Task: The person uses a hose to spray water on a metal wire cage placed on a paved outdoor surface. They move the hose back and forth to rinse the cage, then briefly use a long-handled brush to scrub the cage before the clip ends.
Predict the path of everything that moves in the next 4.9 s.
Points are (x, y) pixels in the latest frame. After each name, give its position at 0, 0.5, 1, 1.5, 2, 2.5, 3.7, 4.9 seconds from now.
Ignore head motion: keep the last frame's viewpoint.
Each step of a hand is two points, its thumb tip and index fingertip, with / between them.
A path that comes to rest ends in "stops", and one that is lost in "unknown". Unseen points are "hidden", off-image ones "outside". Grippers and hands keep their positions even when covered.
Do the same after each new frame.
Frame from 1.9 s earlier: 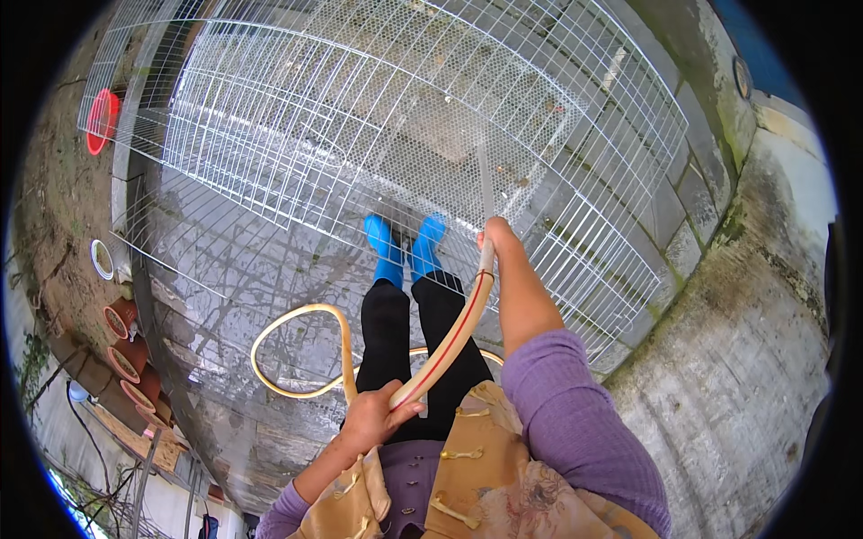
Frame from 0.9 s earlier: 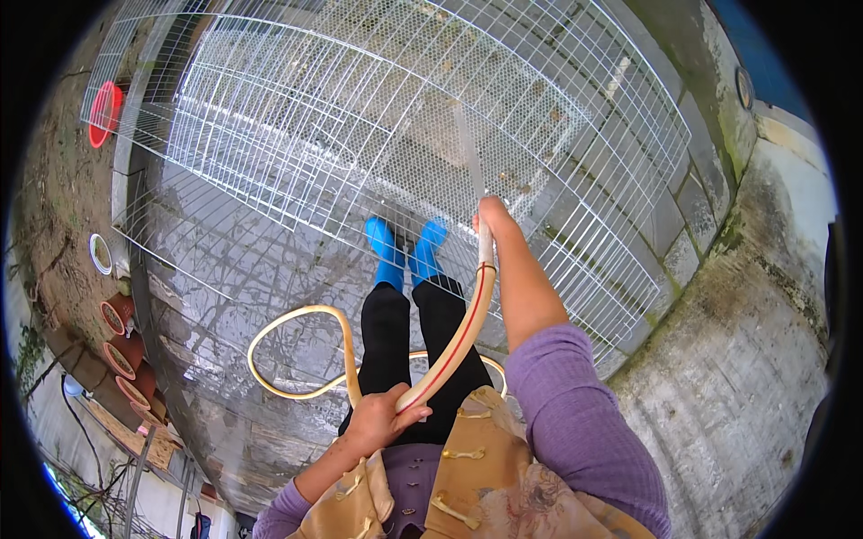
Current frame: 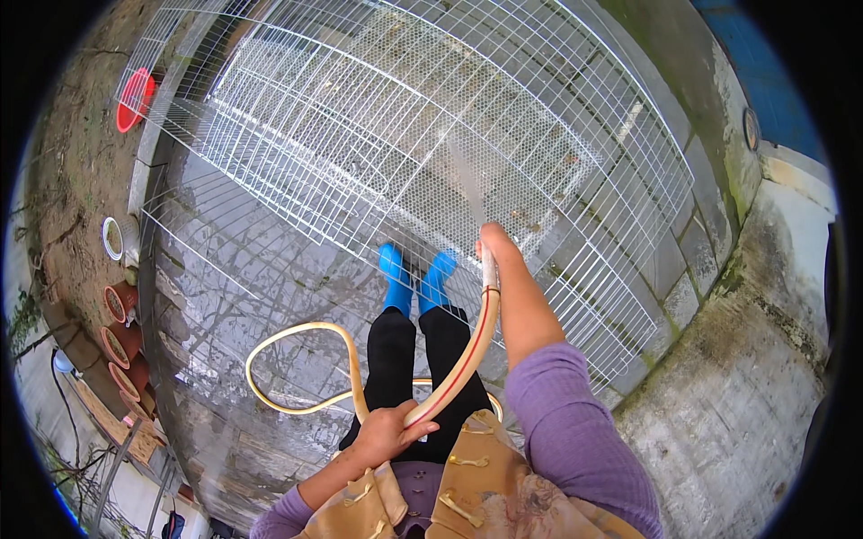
yellow hose with red stripe: (452, 384) (445, 379) (440, 373) (441, 363) (441, 362) (440, 357) (443, 353) (450, 356)
left hand: (435, 427)/(414, 417) (431, 423)/(411, 414) (427, 418)/(408, 411) (424, 404)/(407, 394) (423, 404)/(404, 394) (423, 403)/(404, 393) (424, 399)/(405, 391) (429, 399)/(411, 391)
right hand: (483, 229)/(477, 235) (481, 222)/(475, 227) (471, 207)/(468, 213) (490, 202)/(485, 208) (490, 195)/(485, 200) (489, 185)/(483, 188) (496, 176)/(492, 180) (503, 194)/(498, 198)

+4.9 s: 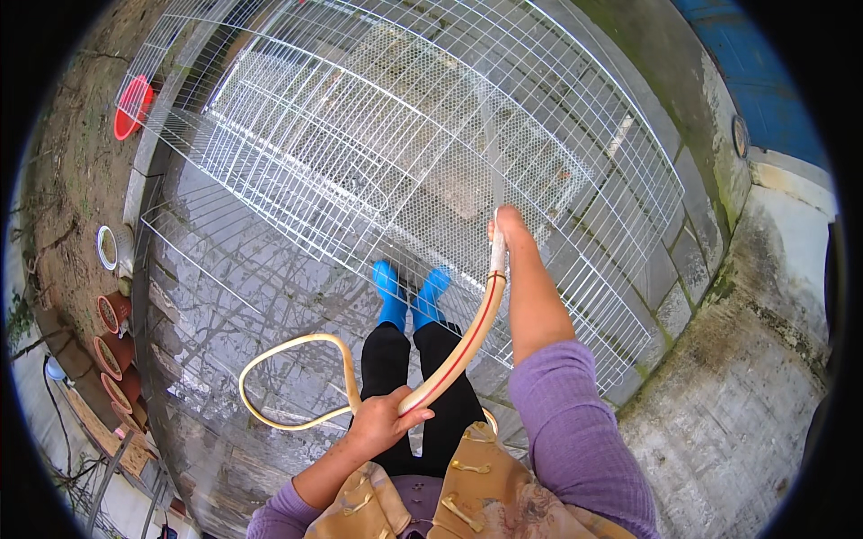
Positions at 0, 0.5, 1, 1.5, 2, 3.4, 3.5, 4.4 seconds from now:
yellow hose with red stripe: (448, 371) (443, 369) (442, 368) (445, 371) (430, 360) (428, 358) (429, 358) (418, 360)
left hand: (430, 413)/(411, 405) (426, 409)/(407, 403) (427, 407)/(407, 400) (427, 409)/(409, 402) (414, 395)/(396, 390) (418, 387)/(397, 383) stops
right hand: (497, 211)/(492, 214) (508, 224)/(502, 227) (510, 222)/(504, 227) (509, 225)/(501, 230) (515, 247)/(508, 247) (522, 257)/(514, 257) (522, 257)/(514, 257) (513, 288)/(508, 285)

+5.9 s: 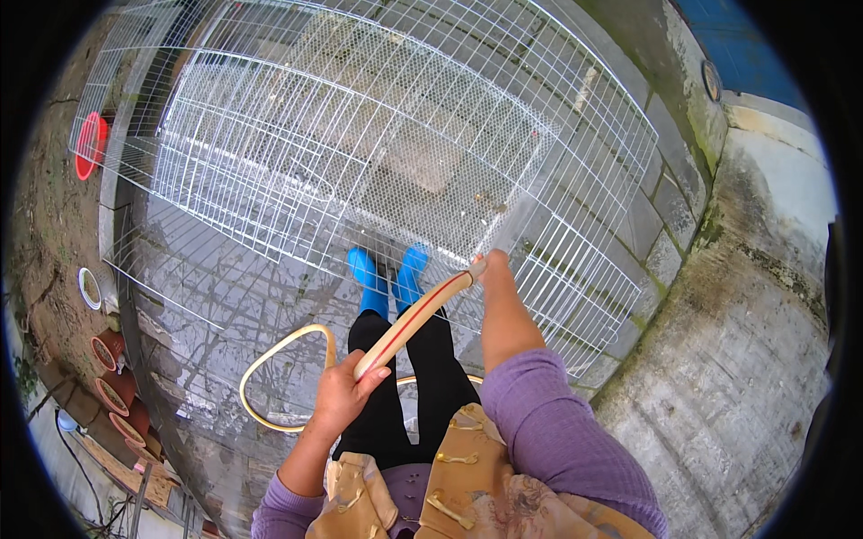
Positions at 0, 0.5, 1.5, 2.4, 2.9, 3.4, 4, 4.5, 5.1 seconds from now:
yellow hose with red stripe: (394, 340) (401, 344) (422, 362) (406, 358) (407, 360) (423, 370) (425, 368) (405, 344) (418, 344)
left hand: (385, 368)/(370, 368) (395, 374)/(375, 371) (407, 394)/(386, 387) (401, 390)/(381, 386) (402, 391)/(379, 387) (413, 404)/(391, 397) (413, 401)/(390, 395) (395, 375)/(380, 371) (409, 376)/(390, 375)
right hand: (497, 253)/(491, 253) (486, 265)/(482, 265) (484, 260)/(477, 263) (481, 274)/(477, 274) (487, 272)/(480, 275) (474, 270)/(468, 273) (480, 260)/(474, 261) (496, 253)/(490, 254) (509, 237)/(501, 239)

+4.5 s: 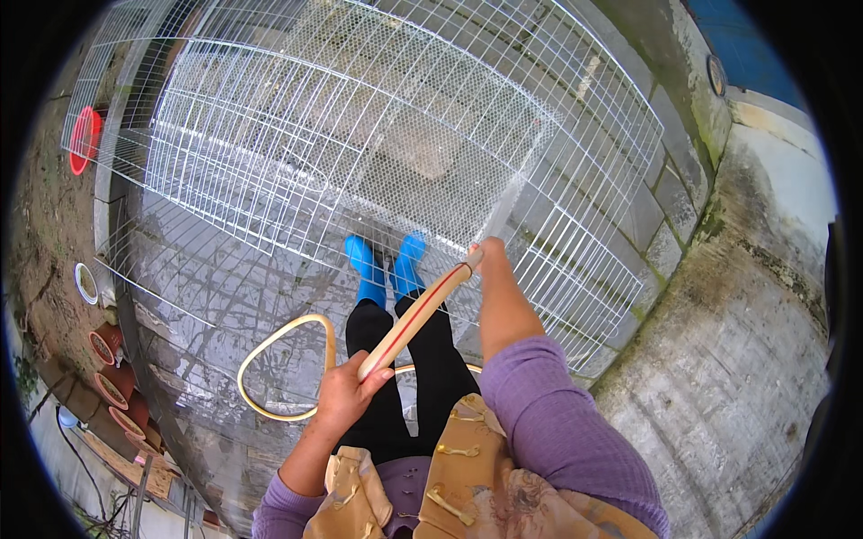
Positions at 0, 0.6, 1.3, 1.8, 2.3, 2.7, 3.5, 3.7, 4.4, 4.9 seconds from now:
yellow hose with red stripe: (398, 337) (410, 337) (425, 349) (431, 340) (436, 338) (441, 338) (437, 329) (442, 332) (444, 333) (457, 344)
left hand: (388, 371)/(373, 367) (402, 372)/(382, 371) (419, 393)/(396, 389) (423, 385)/(398, 381) (425, 381)/(402, 376) (430, 381)/(407, 377) (433, 372)/(406, 370) (434, 377)/(410, 374) (432, 379)/(409, 377) (443, 398)/(423, 385)
right hand: (488, 243)/(482, 244) (502, 227)/(494, 228) (498, 204)/(489, 209) (501, 199)/(494, 201) (506, 183)/(495, 190) (504, 183)/(497, 186) (509, 181)/(501, 182) (505, 179)/(497, 180) (501, 175)/(494, 175) (475, 170)/(471, 170)

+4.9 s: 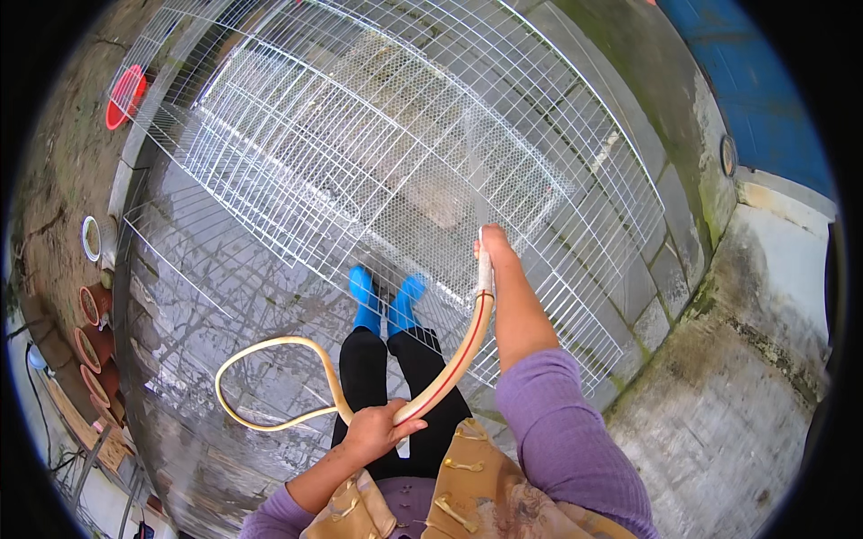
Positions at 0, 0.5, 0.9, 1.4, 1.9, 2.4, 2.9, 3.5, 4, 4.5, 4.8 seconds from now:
yellow hose with red stripe: (444, 383) (444, 381) (437, 371) (430, 367) (430, 364) (423, 365) (430, 376) (431, 371) (430, 393) (432, 382) (430, 377)
left hand: (426, 426)/(408, 413) (421, 426)/(400, 417) (414, 422)/(394, 415) (407, 418)/(388, 410) (403, 416)/(385, 407) (397, 418)/(379, 410) (403, 425)/(384, 417) (401, 431)/(385, 421) (407, 465)/(387, 451) (407, 454)/(388, 443) (409, 449)/(389, 437)
right hand: (486, 227)/(483, 227) (478, 217)/(474, 219) (473, 204)/(469, 207) (467, 195)/(464, 197) (468, 189)/(465, 190) (464, 177)/(460, 179) (454, 197)/(450, 199) (448, 193)/(447, 194) (447, 209)/(448, 207) (452, 197)/(451, 198) (448, 188)/(448, 190)

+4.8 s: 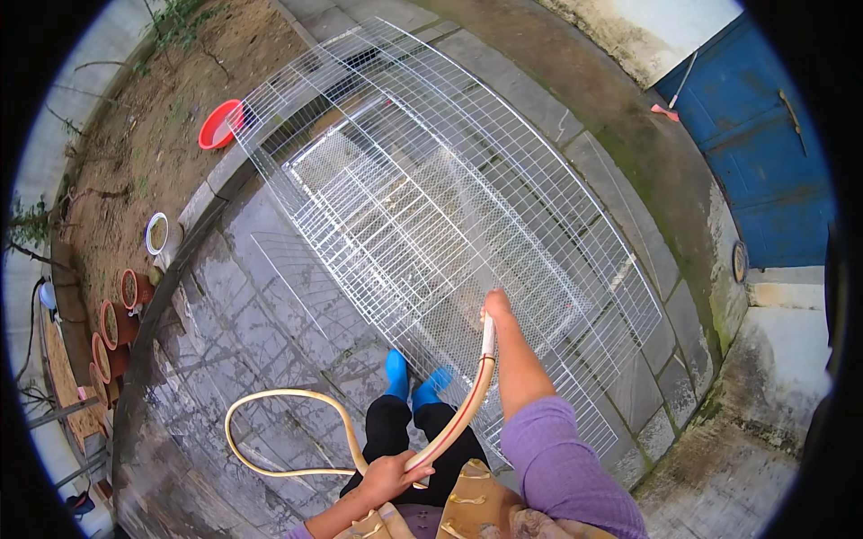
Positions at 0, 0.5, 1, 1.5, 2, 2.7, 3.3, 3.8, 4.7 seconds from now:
right hand: (489, 292)/(488, 294) (488, 293)/(488, 292) (480, 291)/(480, 290) (482, 303)/(482, 300) (483, 306)/(482, 307) (482, 315)/(483, 313) (493, 322)/(490, 322) (500, 320)/(497, 321) (505, 309)/(506, 307)

